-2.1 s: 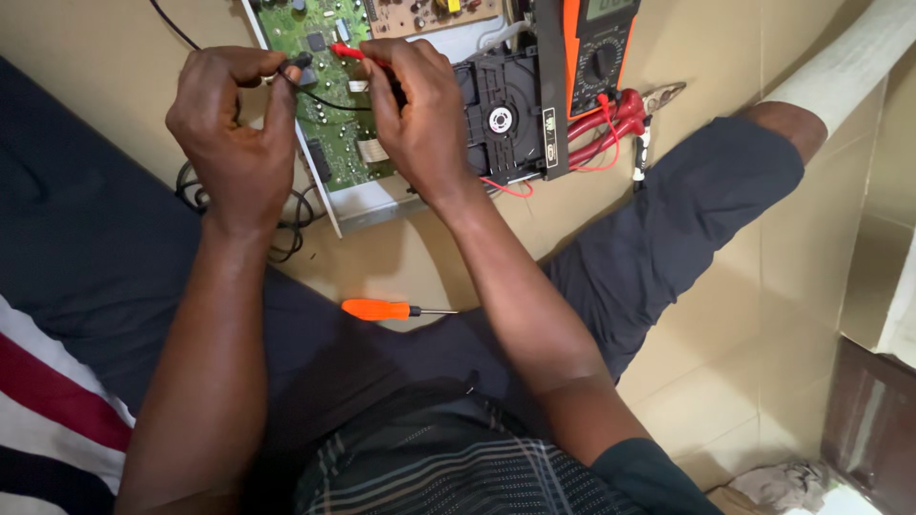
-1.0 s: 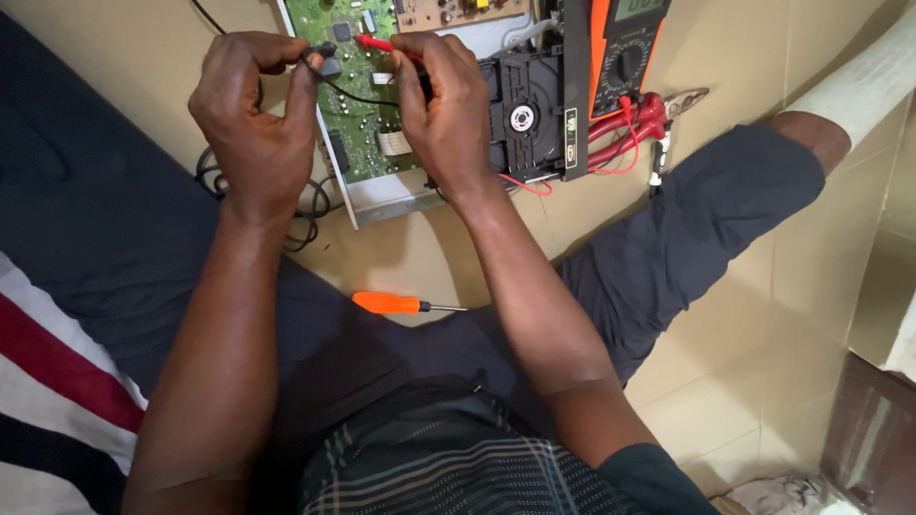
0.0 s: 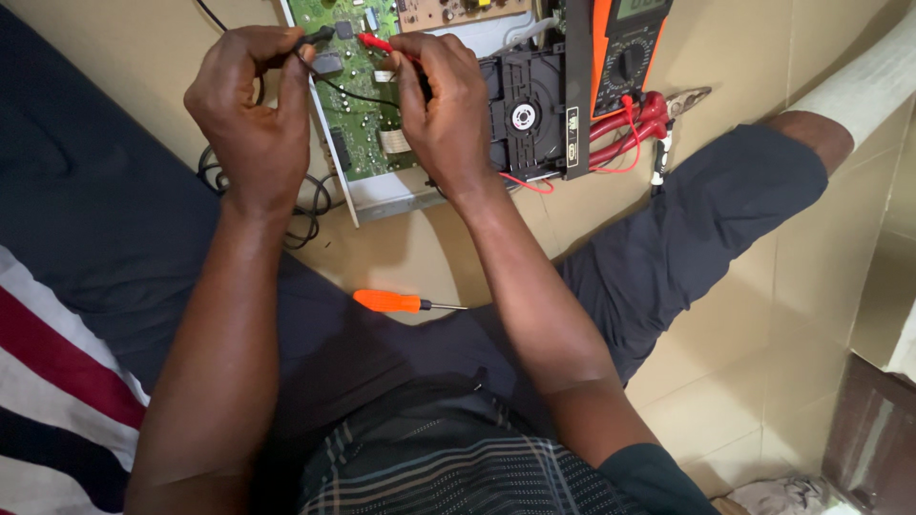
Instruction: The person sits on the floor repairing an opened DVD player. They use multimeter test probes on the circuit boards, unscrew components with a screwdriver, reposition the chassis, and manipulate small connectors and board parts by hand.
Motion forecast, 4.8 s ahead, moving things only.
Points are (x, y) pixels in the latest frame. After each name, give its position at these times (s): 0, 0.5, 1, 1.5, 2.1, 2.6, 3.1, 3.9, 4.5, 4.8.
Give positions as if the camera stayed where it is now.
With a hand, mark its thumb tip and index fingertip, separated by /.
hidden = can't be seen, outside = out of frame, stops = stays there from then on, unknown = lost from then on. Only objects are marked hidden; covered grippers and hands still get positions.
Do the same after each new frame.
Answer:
red multimeter test probe: (389, 49) (395, 54) (418, 51) (423, 48) (424, 188) (431, 309) (436, 339) (404, 304) stops
black multimeter test probe: (308, 40) (317, 50) (349, 48) (359, 45) (212, 194) (412, 399) (445, 370) (387, 317) stops
opened DVD player: (426, 57) (426, 57) (426, 57) (426, 57) (426, 57) (426, 57) (426, 57) (371, 70) (371, 48) (376, 43)
left hand: (301, 48)/(300, 48) (306, 59)/(304, 56) (332, 64)/(333, 56) (347, 57)/(349, 52) (246, 131)/(232, 126) (458, 376)/(456, 362) (366, 302)/(358, 288) (364, 248)/(352, 224) (361, 233)/(351, 210) (362, 233)/(356, 211)
right hand: (401, 58)/(398, 47) (406, 64)/(403, 50) (425, 66)/(421, 50) (429, 61)/(427, 45) (491, 191)/(498, 170) (459, 339)/(465, 306) (452, 338)/(445, 324) (497, 219)/(502, 207) (511, 210)/(516, 200) (488, 214)/(494, 205)

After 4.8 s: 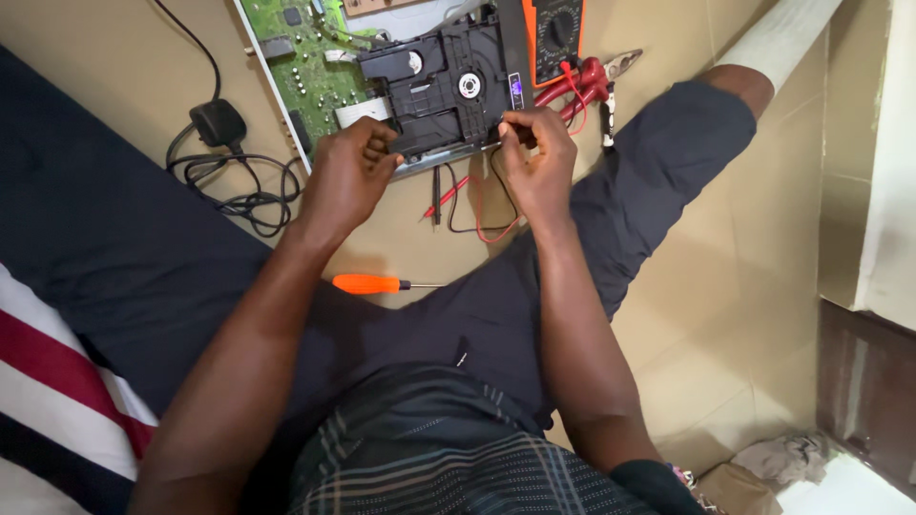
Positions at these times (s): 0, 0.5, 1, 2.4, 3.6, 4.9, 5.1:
opened DVD player: (372, 29) (383, 29) (388, 25) stops
left hand: (400, 157)/(393, 138) (409, 151)/(403, 130) (414, 144)/(409, 123) (393, 55)/(384, 41) (383, 93)/(379, 41) (288, 28)/outside (285, 33)/outside
right hand: (505, 127)/(509, 118) (515, 114)/(519, 108) (520, 108)/(524, 100) (456, 163)/(460, 108) (455, 160)/(458, 108) (499, 120)/(513, 77) (492, 123)/(500, 83)

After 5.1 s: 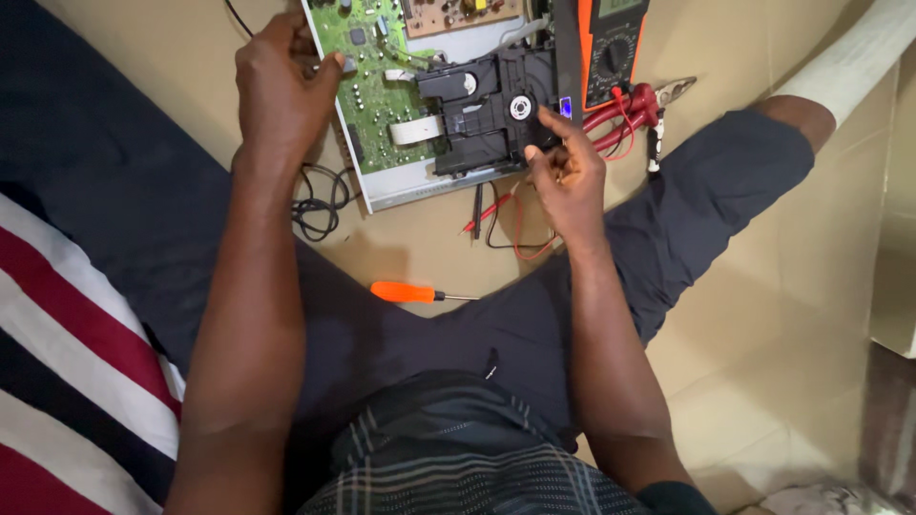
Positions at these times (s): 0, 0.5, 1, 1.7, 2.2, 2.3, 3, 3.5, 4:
opened DVD player: (434, 49) (429, 53) (427, 54) (423, 54) (404, 73) (406, 77) (409, 96) (428, 99) (436, 100)
left hand: (334, 59)/(317, 20) (303, 71)/(305, 55) (302, 74)/(308, 64) (310, 36)/(288, 16) (311, 85)/(290, 63) (315, 92)/(290, 70) (318, 135)/(291, 119) (316, 125)/(292, 117) outside
right hand: (529, 153)/(540, 114) (522, 157)/(533, 122) (525, 145)/(536, 111) (516, 146)/(526, 113) (513, 143)/(525, 114) (513, 144)/(527, 115) (504, 159)/(514, 125) (535, 153)/(550, 139) (540, 154)/(572, 126)

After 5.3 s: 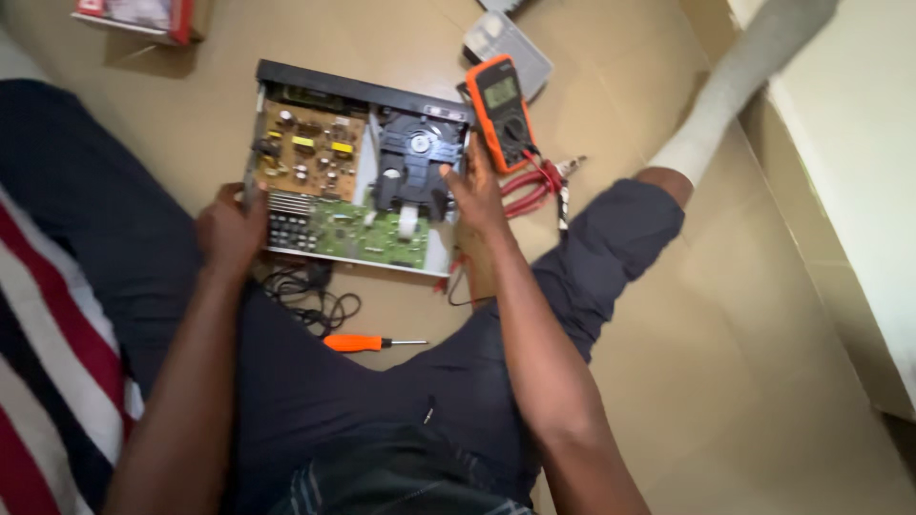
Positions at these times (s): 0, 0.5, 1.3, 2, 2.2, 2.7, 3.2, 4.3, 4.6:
opened DVD player: (364, 175) (372, 174) (374, 155) (371, 157) (368, 154) (365, 151) (368, 155) (373, 168) (373, 167)
left hand: (267, 182)/(245, 186) (286, 217)/(265, 212) (321, 225)/(285, 200) (287, 125)/(250, 98) (282, 117)/(245, 93) (288, 120)/(250, 95) (287, 125)/(250, 93) (290, 146)/(242, 108) (292, 145)/(245, 108)
right hand: (437, 157)/(471, 116) (459, 180)/(479, 154) (468, 174)/(484, 147) (438, 192)/(435, 172) (382, 150)/(370, 129) (375, 120)/(368, 118) (397, 165)/(379, 147) (360, 272)/(355, 248) (353, 272)/(345, 235)

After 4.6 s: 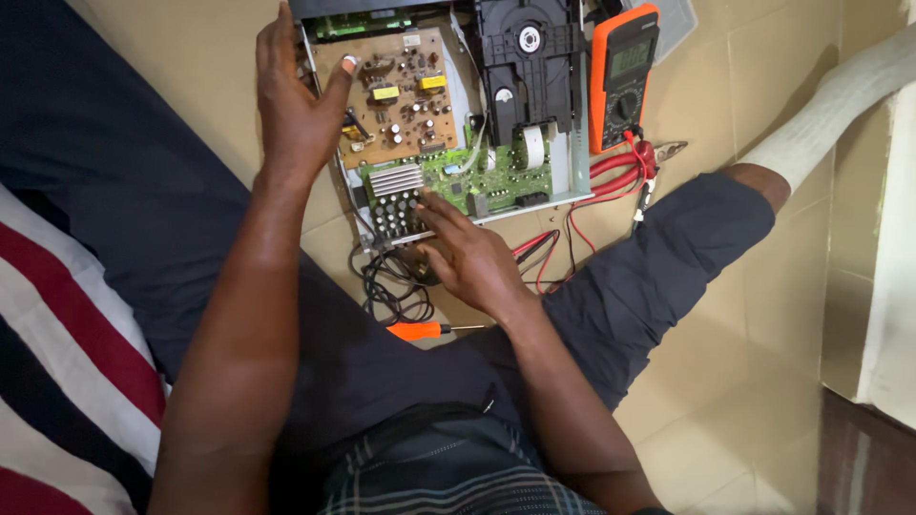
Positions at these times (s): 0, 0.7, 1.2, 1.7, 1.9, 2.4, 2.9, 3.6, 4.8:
opened DVD player: (452, 114) (451, 117) (454, 119) (452, 115) (451, 109) (445, 109) (457, 102) (469, 109) (472, 107)
orange-handled screwdriver: (428, 330) (428, 330) (428, 330) (428, 330) (428, 330) (428, 330) (434, 334) (459, 167) (415, 147)
left hand: (346, 67)/(286, 1) (347, 71)/(288, 5) (356, 127)/(292, 32) (350, 162)/(317, 69) (350, 157)/(313, 73) (352, 149)/(312, 70) (355, 137)/(302, 41) (357, 135)/(316, 43) (359, 143)/(328, 36)
right hand: (425, 254)/(418, 208) (406, 255)/(415, 232) (409, 254)/(409, 219) (502, 271)/(508, 244) (541, 273)/(547, 256) (485, 300)/(488, 286) (433, 347)/(426, 323) (458, 186)/(488, 141) (419, 155)/(436, 121)

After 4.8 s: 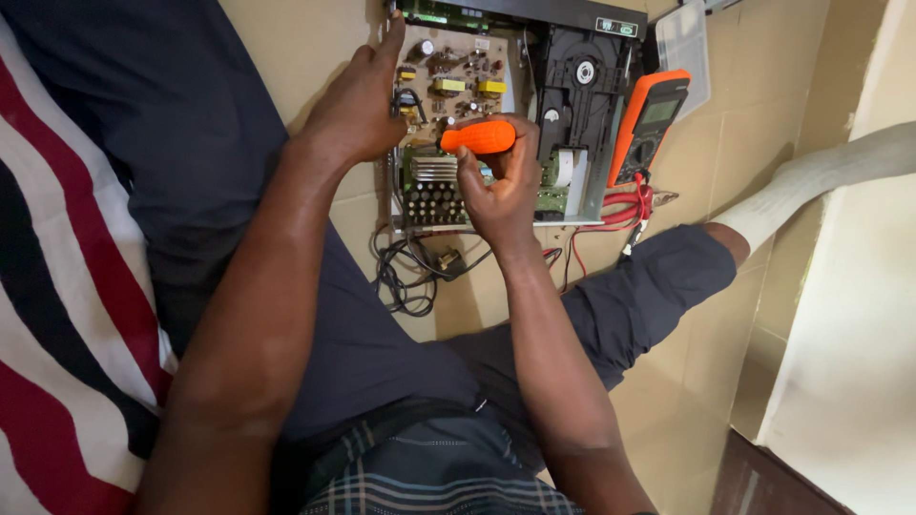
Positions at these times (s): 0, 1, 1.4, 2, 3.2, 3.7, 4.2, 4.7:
orange-handled screwdriver: (469, 139) (461, 149) (451, 160) (446, 156) (440, 155) stops
left hand: (393, 124)/(393, 16) (395, 127)/(397, 23) (395, 126)/(400, 25) (409, 171)/(426, 137) (435, 177)/(437, 139) (438, 176)/(441, 139) (443, 176)/(443, 138) (434, 177)/(439, 139)
right hand: (465, 148)/(490, 120) (442, 157)/(478, 133) (436, 167)/(461, 146) (433, 166)/(465, 128) (655, 143)/(634, 164) (647, 128)/(633, 149) (642, 128)/(640, 145) (636, 145)/(648, 143)

